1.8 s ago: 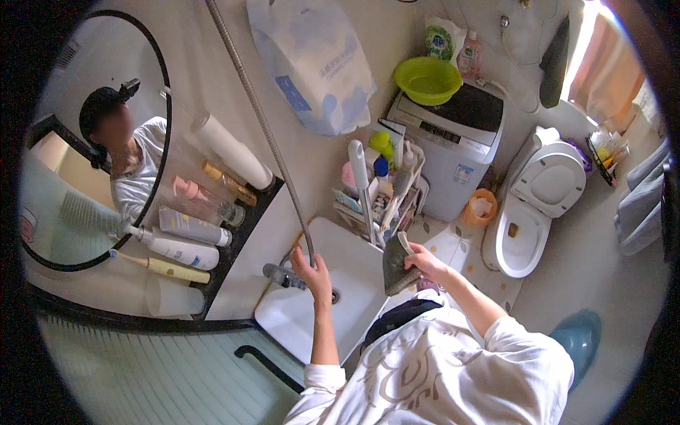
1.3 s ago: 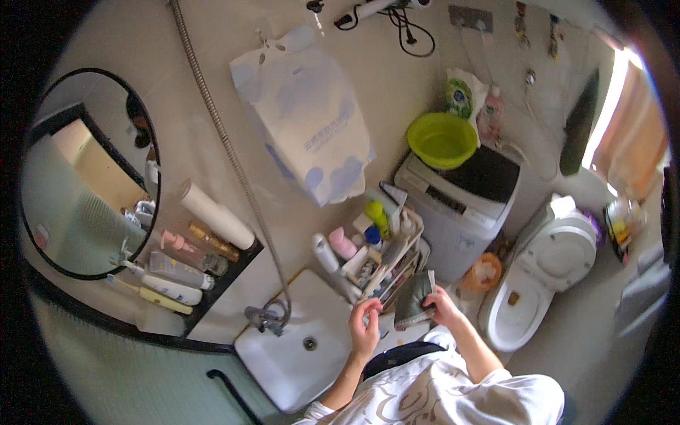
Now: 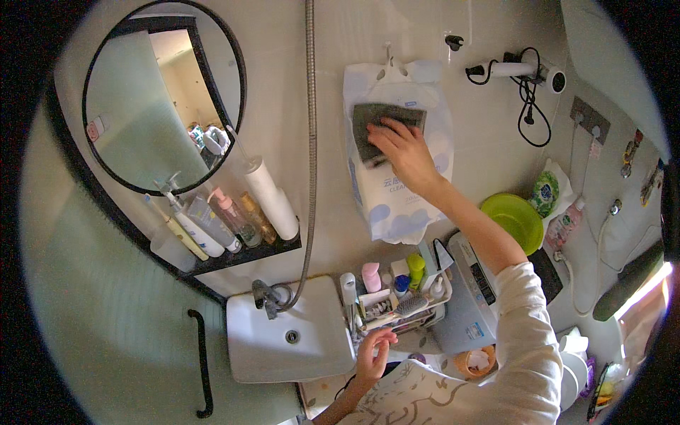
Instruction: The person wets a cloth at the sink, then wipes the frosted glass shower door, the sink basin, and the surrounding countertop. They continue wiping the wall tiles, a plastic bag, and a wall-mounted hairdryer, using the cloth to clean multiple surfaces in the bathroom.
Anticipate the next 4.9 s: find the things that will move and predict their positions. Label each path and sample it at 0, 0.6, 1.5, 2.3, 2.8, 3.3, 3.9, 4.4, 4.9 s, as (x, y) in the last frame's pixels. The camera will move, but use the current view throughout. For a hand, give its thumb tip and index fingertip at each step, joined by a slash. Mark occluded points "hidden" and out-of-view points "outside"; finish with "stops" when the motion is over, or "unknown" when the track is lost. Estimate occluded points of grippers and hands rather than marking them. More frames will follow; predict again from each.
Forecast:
dark gray-green cleaning cloth: (385, 130) (363, 113) (408, 157) (424, 132) (437, 89) (444, 203) (426, 157) (430, 237) (428, 203)
left hand: (389, 341)/(391, 330) (401, 262)/(384, 241) (390, 236)/(358, 233) (388, 228)/(360, 229) (385, 229)/(361, 227) (382, 227)/(356, 226) (365, 237)/(354, 232) stops
right hand: (387, 152)/(375, 139) (371, 132)/(359, 121) (413, 170)/(404, 163) (436, 141)/(426, 135) (454, 104)/(443, 90) (452, 217)/(443, 207) (436, 178)/(426, 164) (443, 235)/(433, 227) (434, 219)/(426, 209)

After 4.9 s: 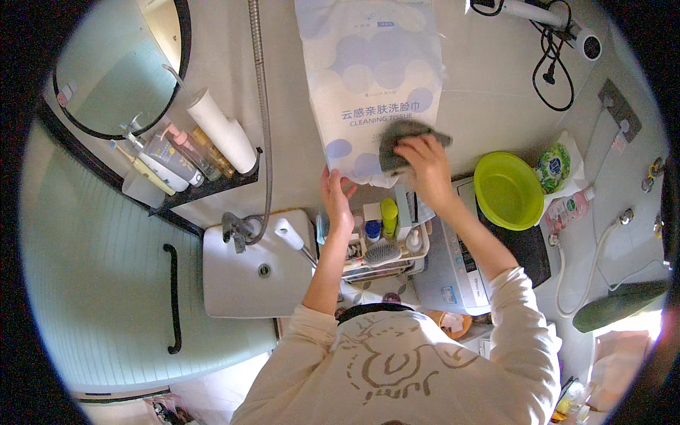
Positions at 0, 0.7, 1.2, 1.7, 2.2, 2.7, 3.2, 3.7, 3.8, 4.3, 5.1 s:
dark gray-green cleaning cloth: (406, 145) (404, 103) (442, 162) (424, 157) (432, 135) (376, 181) (340, 95) (362, 190) (367, 200) (341, 111) (495, 83)
left hand: (334, 172)/(330, 165) (333, 172)/(329, 167) (335, 172)/(330, 167) (332, 172)/(327, 168) (335, 173)/(329, 166) (328, 174)/(334, 164) (329, 176)/(335, 167) (320, 182)/(340, 167) (321, 182)/(341, 168) (326, 180)/(340, 169) (378, 222)/(375, 211)
right hand: (411, 164)/(401, 151) (415, 133)/(399, 114) (460, 171)/(447, 151) (431, 177)/(424, 159) (450, 151)/(440, 128) (383, 199)/(373, 187) (366, 125)/(348, 104) (373, 200)/(362, 190) (382, 197)/(368, 187) (347, 138)/(336, 128) (491, 95)/(498, 74)

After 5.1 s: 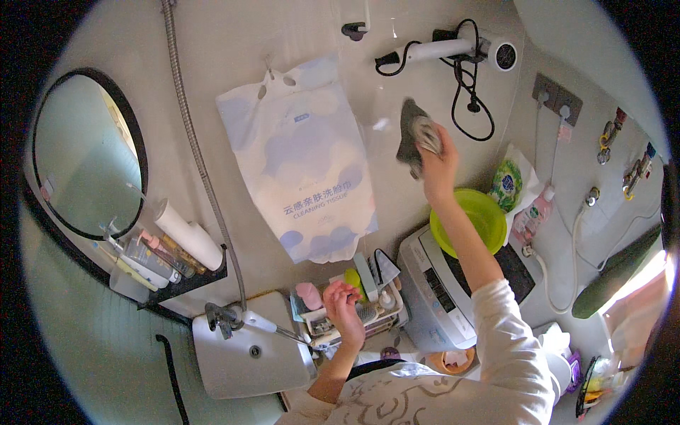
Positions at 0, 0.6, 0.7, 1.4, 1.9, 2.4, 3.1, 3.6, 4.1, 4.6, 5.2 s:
dark gray-green cleaning cloth: (416, 137) (405, 191) (413, 169) (414, 182) (405, 156) (417, 103) (407, 209) (375, 205) (407, 181) (397, 216) (429, 147)
left hand: (341, 293)/(337, 284) (348, 294)/(348, 285) (352, 292)/(352, 283) (360, 287)/(361, 278) (362, 287)/(367, 278) (370, 286)/(373, 279) (376, 289)/(380, 283) (351, 299)/(357, 292) (355, 300)/(360, 292) (344, 302)/(348, 295) (354, 295)/(359, 288)
right hand: (416, 150)/(418, 128) (406, 193)/(403, 179) (413, 176)/(413, 159) (414, 188)/(415, 169) (406, 179)/(400, 154) (415, 129)/(416, 101) (411, 205)/(413, 188) (379, 219)/(369, 210) (416, 191)/(411, 177) (401, 225)/(401, 212) (427, 162)/(435, 147)

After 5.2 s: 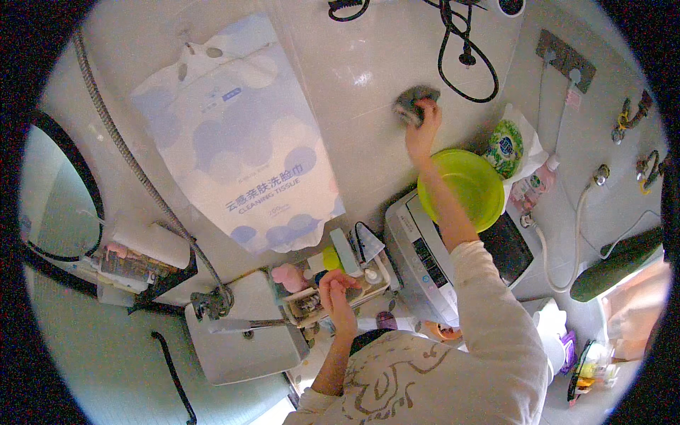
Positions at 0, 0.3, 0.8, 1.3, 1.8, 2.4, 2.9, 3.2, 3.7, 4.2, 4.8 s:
dark gray-green cleaning cloth: (414, 105) (403, 160) (426, 137) (436, 137) (469, 35) (493, 50) (470, 111) (504, 41) (488, 83) (506, 48) (475, 104)
left hand: (332, 282)/(338, 273) (329, 281)/(334, 272) (363, 271)/(368, 263) (372, 266)/(379, 260) (384, 264)/(390, 258) (392, 262)/(399, 257) (398, 254)/(405, 248) (410, 242)/(415, 237) (413, 216)/(419, 212) (421, 195)/(425, 189) (413, 199)/(419, 194)
right hand: (413, 123)/(421, 106) (396, 175)/(407, 158) (426, 137)/(435, 126) (443, 130)/(447, 121) (469, 62)/(466, 42) (493, 60)/(495, 44) (476, 104)/(476, 98) (505, 52)/(508, 39) (490, 82)/(493, 74) (505, 52)/(511, 41) (479, 104)/(482, 94)

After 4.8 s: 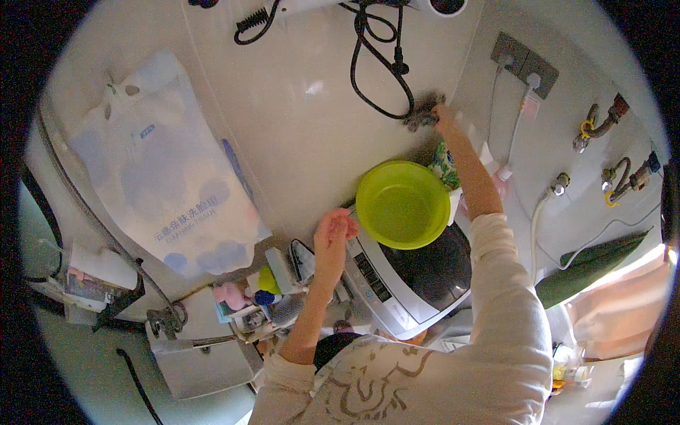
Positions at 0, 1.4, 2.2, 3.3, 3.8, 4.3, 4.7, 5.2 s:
dark gray-green cleaning cloth: (424, 113) (412, 142) (304, 127) (82, 48) hidden hidden (159, 19) hidden
left hand: (342, 220)/(349, 214) (329, 242)/(335, 237) (311, 260)/(318, 252) (195, 330)/(192, 312) (190, 332)/(191, 317) (204, 327)/(204, 313) (213, 337)/(212, 323) (199, 344)/(197, 329)
right hand: (428, 112)/(432, 102) (410, 135)/(415, 133) (319, 153)/(311, 123) (99, 55)/(80, 64) unknown

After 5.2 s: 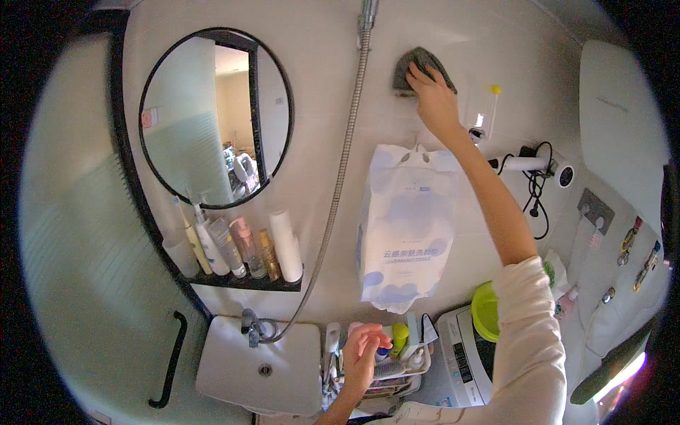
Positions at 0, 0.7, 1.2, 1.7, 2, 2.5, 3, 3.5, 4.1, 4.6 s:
dark gray-green cleaning cloth: (421, 71) (317, 48) (323, 132) (317, 156) (317, 190) (376, 99) (392, 81) (432, 75) (458, 103) (498, 57)
left hand: (378, 337)/(380, 327) (350, 336)/(353, 326) (365, 338)/(370, 330) (369, 343)/(373, 334) (365, 344)/(369, 336) (365, 328)/(369, 320) (422, 303)/(424, 293) (427, 302)/(431, 293) (436, 302)/(441, 295) (435, 296)/(437, 290)
right hand: (427, 96)/(411, 78) (313, 66)/(313, 64) (327, 163)/(327, 154) (320, 177)/(320, 173) (322, 222)/(324, 219) (401, 114)/(384, 105) (403, 91)/(393, 83) (436, 92)/(425, 71) (479, 109)/(461, 87) (509, 82)/(494, 57)

